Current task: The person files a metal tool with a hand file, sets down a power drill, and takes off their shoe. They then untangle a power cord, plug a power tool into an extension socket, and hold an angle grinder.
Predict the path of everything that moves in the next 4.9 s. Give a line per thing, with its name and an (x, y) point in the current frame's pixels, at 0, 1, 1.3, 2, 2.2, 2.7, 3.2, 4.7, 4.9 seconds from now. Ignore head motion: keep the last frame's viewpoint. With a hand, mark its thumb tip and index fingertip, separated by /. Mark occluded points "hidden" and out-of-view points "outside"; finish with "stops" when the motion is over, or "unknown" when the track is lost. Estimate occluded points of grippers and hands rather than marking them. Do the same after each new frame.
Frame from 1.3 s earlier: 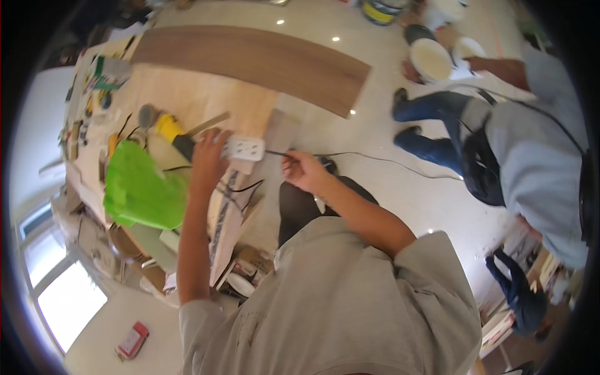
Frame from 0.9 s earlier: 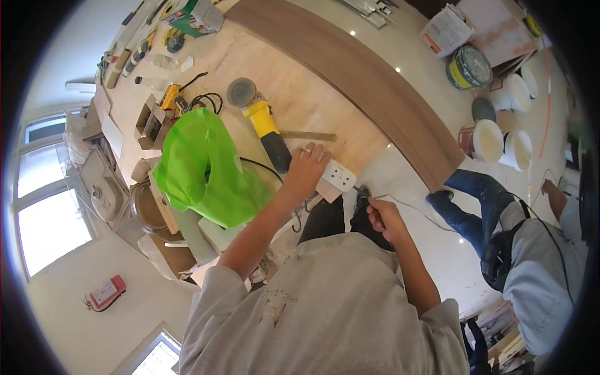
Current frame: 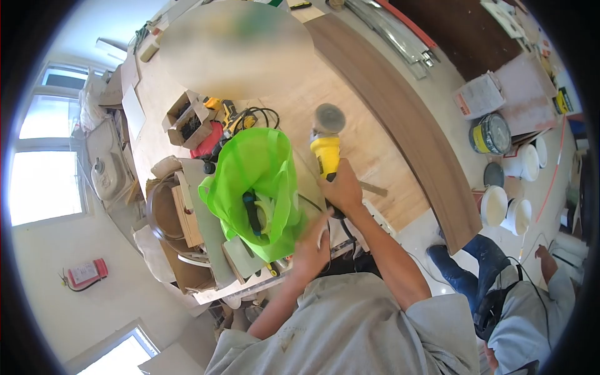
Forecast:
white extension socket strip: (377, 219) (377, 219) (377, 219) (377, 219) (377, 219) (377, 219) (377, 219) (390, 250) (388, 303)
yellow and black angle grinder: (327, 155) (513, 324) (521, 364) (518, 364) (510, 374) outside outside (422, 368) (436, 360)
green bag: (253, 192) (238, 214) (241, 210) (260, 215) stops
black power cord with plug: (311, 202) (311, 202) (311, 202) (289, 156) (313, 186) outside outside (337, 258) (352, 285)
left hand: (328, 235)/(331, 212) (269, 163)/(231, 162) (259, 161)/(242, 155) (254, 129)/(247, 126) (251, 134)/(237, 126) unknown
right hand: (322, 181)/(339, 165) (483, 354)/(522, 294) outside/(541, 342) (512, 374)/(538, 343) outside/(536, 352) unknown

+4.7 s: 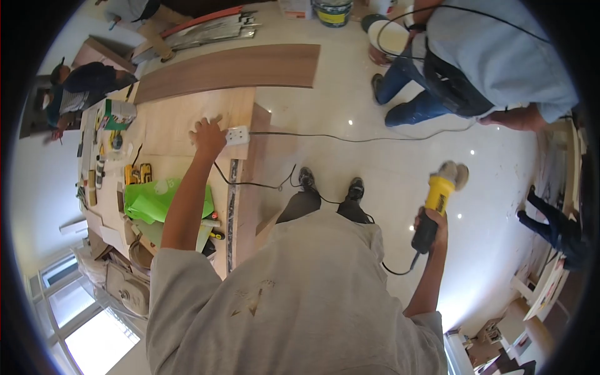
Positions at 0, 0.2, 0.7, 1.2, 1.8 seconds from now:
white extension socket strip: (232, 136) (230, 161) stops
yellow and black angle grinder: (437, 200) (424, 169) (350, 120) (305, 130) (320, 143)
black power cord with plug: (239, 184) (252, 188) stops
left hand: (226, 130)/(217, 123) (309, 159)/(306, 150) (361, 187)/(336, 167) (330, 190)/(327, 175) (316, 194)/(316, 189)
right hand: (429, 209)/(425, 207) (413, 182)/(410, 179) (328, 145)/(344, 124) (297, 146)/(298, 144) (321, 133)/(314, 147)

